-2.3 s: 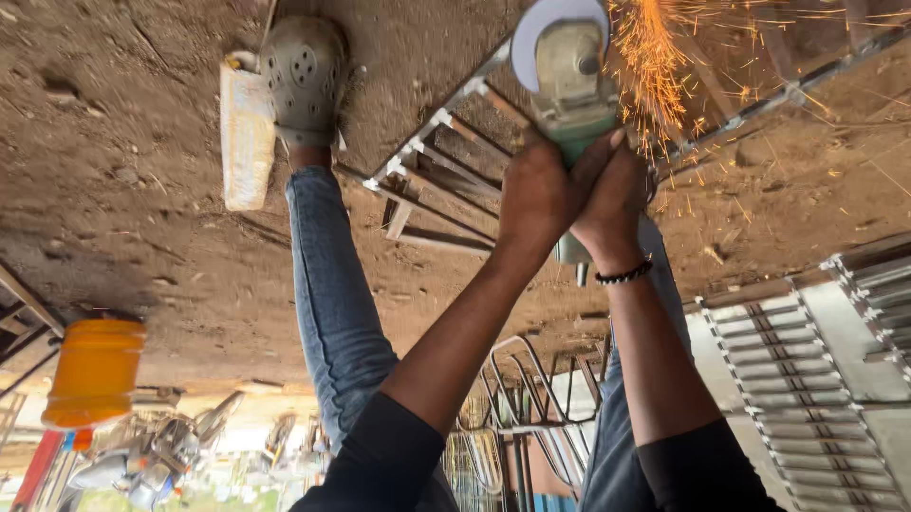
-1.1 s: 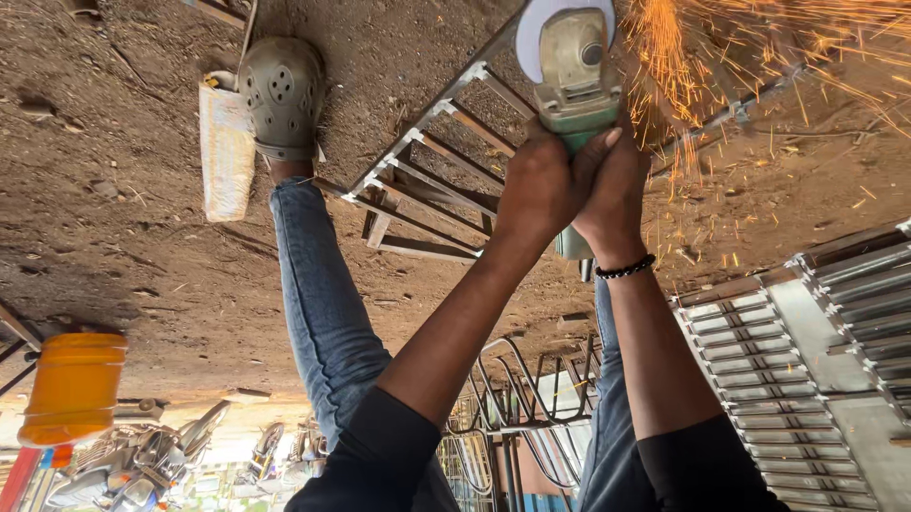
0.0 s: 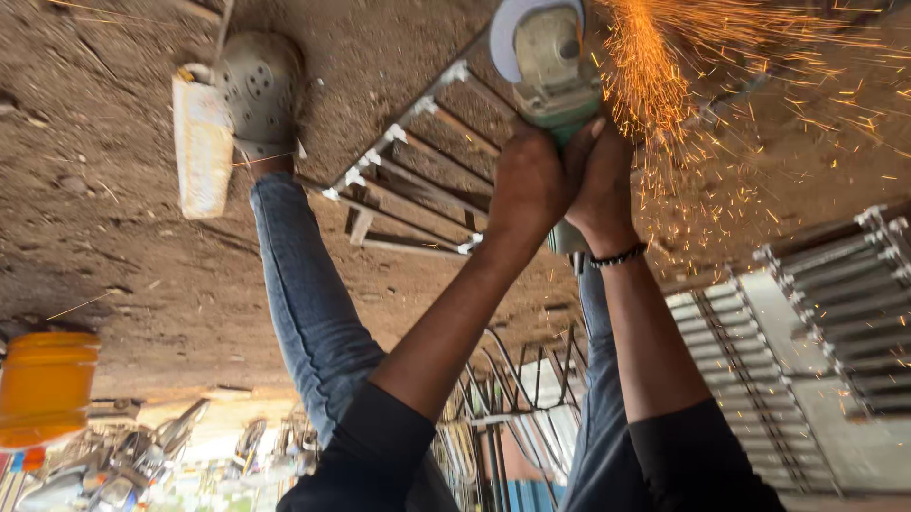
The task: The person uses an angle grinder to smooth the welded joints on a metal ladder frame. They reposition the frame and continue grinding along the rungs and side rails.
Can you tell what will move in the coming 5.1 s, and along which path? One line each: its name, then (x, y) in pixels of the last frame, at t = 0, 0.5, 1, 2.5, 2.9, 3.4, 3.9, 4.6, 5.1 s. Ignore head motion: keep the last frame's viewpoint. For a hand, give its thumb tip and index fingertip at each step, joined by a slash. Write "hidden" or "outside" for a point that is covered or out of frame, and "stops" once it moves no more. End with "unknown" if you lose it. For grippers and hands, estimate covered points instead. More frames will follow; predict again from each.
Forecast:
green angle grinder: (561, 114) (572, 115) (573, 108) (704, 249) (740, 268) (770, 264) (780, 276) (780, 271) (794, 271)
welded metal ladder frame: (467, 119) (467, 119) (467, 119) (467, 119) (467, 119) (467, 119) outside outside outside
left hand: (595, 136)/(546, 158) (609, 129)/(554, 143) (612, 127)/(546, 137) (512, 294)/(506, 268) (541, 205)/(541, 172) (555, 58)/(559, 16) (569, 50)/(522, 23) (555, 74)/(536, 54) (572, 67)/(519, 75)
right hand: (568, 123)/(567, 148) (587, 120)/(578, 142) (583, 109)/(581, 130) (686, 268)/(685, 230) (752, 275)/(723, 243) (770, 277)/(748, 252) (782, 290)/(758, 265) (785, 284)/(760, 250) (798, 283)/(776, 245)

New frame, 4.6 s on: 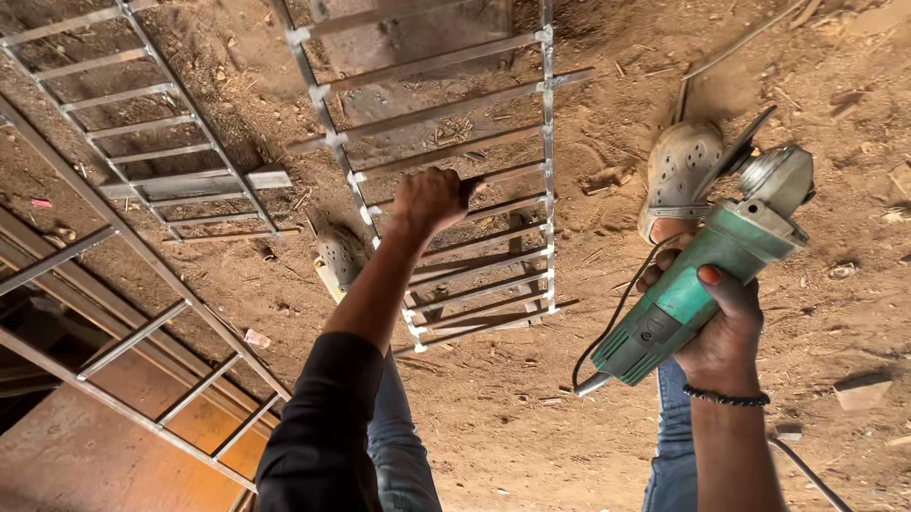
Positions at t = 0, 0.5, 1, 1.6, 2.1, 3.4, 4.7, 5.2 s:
green angle grinder: (712, 259) (706, 255) (706, 278) (776, 265) (772, 266) (778, 268) (665, 265) (634, 274)
welded metal ladder frame: (444, 148) (438, 122) (455, 147) (488, 152) (519, 201) (532, 207) (558, 196) (513, 194)
left hand: (474, 190)/(473, 181) (483, 179)/(452, 205) (495, 207)/(484, 196) (516, 237)/(492, 195) (509, 225)/(496, 199) (518, 177)/(533, 182) (535, 179)/(536, 193) (492, 200)/(491, 205)
right hand: (704, 274)/(687, 244) (691, 271)/(680, 235) (694, 284)/(684, 244) (779, 267)/(751, 250) (766, 278)/(749, 259) (776, 272)/(759, 240) (662, 271)/(655, 223) (635, 297)/(611, 243)

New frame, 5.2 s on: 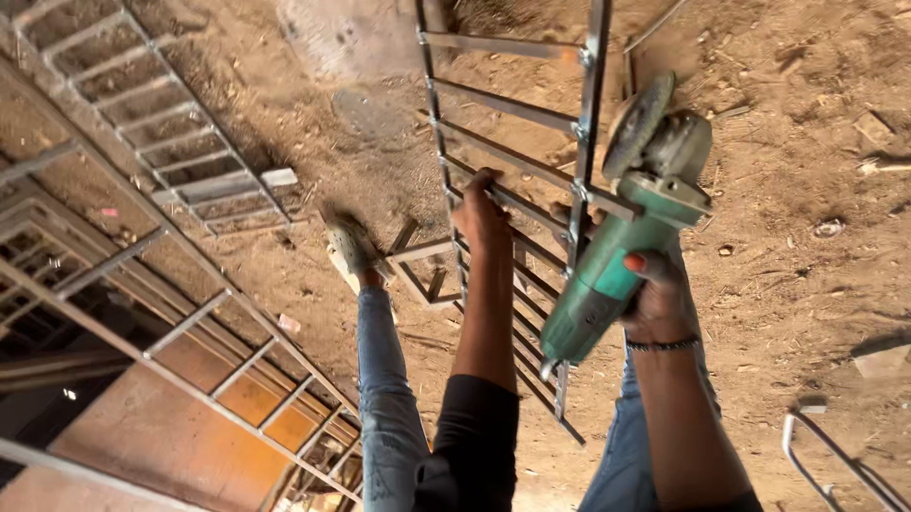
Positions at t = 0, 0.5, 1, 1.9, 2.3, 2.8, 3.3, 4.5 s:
green angle grinder: (629, 239) (633, 214) (693, 211) (671, 225) (658, 233) (668, 219) (654, 214) (590, 226)
welded metal ladder frame: (515, 174) (448, 174) (465, 167) (490, 198) (498, 184) (468, 147) (458, 123) (516, 253)
left hand: (495, 178)/(495, 183) (428, 176)/(430, 199) (447, 153)/(438, 183) (520, 197)/(510, 185) (506, 204)/(502, 200) (459, 133)/(449, 88) (469, 79)/(469, 89) (541, 387)/(537, 367)
right hand: (630, 260)/(608, 211) (615, 233)/(608, 200) (671, 230)/(658, 210) (665, 231)/(655, 217) (651, 239)/(652, 215) (650, 230)/(649, 201) (636, 230)/(634, 207) (580, 217)/(579, 205)

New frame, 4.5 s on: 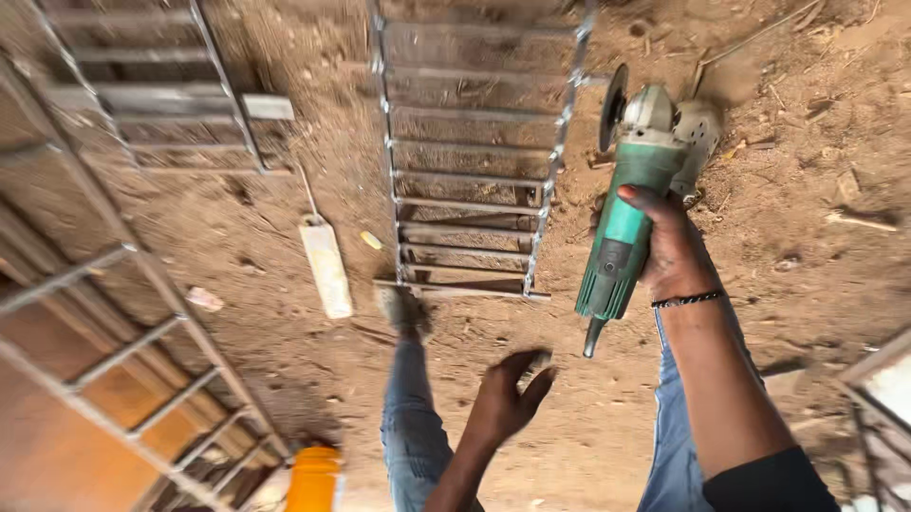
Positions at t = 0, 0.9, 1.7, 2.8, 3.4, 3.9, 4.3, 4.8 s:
green angle grinder: (632, 196) (685, 296) (616, 285) (609, 279) (614, 279) (615, 285) (615, 288) (618, 275)
left hand: (550, 368)/(542, 348) (656, 383)/(648, 375) (612, 308)/(597, 290) (624, 291)/(602, 293) (626, 295)/(605, 300) (629, 294)/(605, 299) (630, 299)/(607, 306) (631, 282)/(607, 276)
right hand: (629, 184)/(618, 175) (694, 296)/(693, 282) (596, 306)/(626, 284) (607, 288)/(620, 283) (608, 292)/(624, 285) (609, 292)/(623, 283) (608, 297)/(621, 290) (609, 284)/(630, 272)

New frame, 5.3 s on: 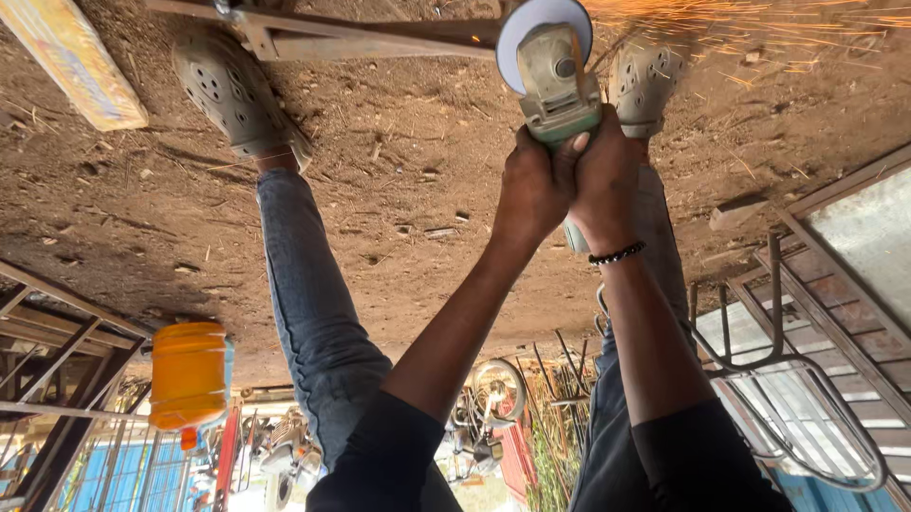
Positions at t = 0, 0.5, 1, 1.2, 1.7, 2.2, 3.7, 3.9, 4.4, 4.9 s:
green angle grinder: (562, 122) (565, 118) (560, 137) (559, 127) (577, 110) (557, 101) (576, 96) (582, 93) (581, 83) (577, 81)
left hand: (583, 139)/(544, 139) (583, 144)/(541, 140) (582, 145)/(552, 138) (585, 131)/(543, 127) (600, 135)/(557, 127) (586, 116)/(542, 118) (596, 110)/(566, 105) (602, 103)/(567, 102) (598, 108)/(571, 95) (594, 104)/(577, 84)
right hand: (557, 138)/(581, 125) (564, 138)/(581, 128) (565, 138)/(574, 130) (565, 122)/(581, 107) (571, 125)/(589, 106) (566, 114)/(587, 100) (575, 107)/(608, 89) (572, 104)/(615, 73) (575, 103)/(612, 83) (588, 89)/(620, 61)

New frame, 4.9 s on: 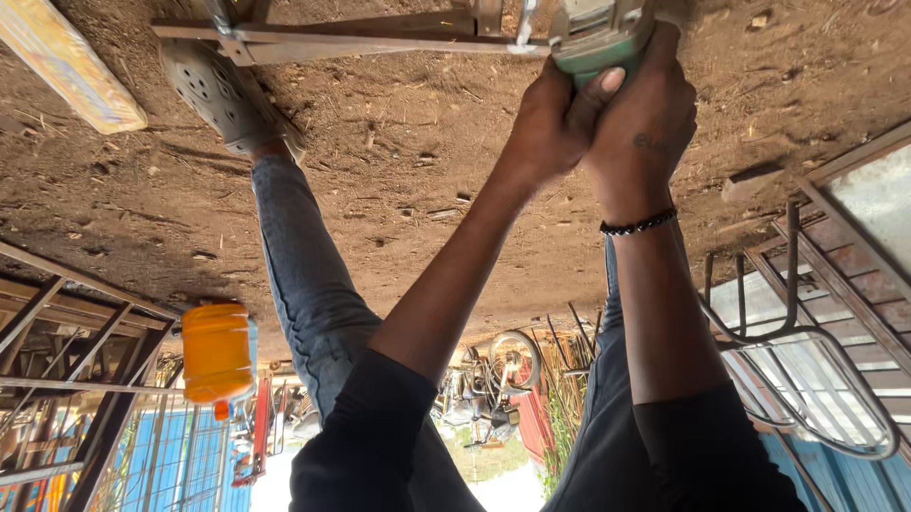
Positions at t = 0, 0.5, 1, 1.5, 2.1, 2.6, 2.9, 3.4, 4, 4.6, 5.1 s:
green angle grinder: (598, 60) (602, 59) (566, 94) (573, 57) (559, 49) (558, 51) (561, 54) (563, 33) (562, 24) (584, 15) (596, 42)
left hand: (616, 85)/(598, 62) (619, 80)/(596, 69) (579, 119)/(550, 112) (593, 95)/(549, 81) (590, 51)/(553, 65) (594, 42)/(555, 31) (603, 41)/(578, 39) (607, 25)/(575, 42) (602, 31)/(560, 61) (618, 40)/(573, 56) (633, 34)/(585, 38)
right hand: (609, 69)/(646, 38) (607, 66)/(648, 33) (557, 117)/(593, 85) (556, 80)/(604, 28) (545, 67)/(595, 12) (565, 44)/outside (570, 51)/outside (559, 42)/outside (560, 44)/outside (565, 47)/(618, 10) (582, 49)/(627, 13)

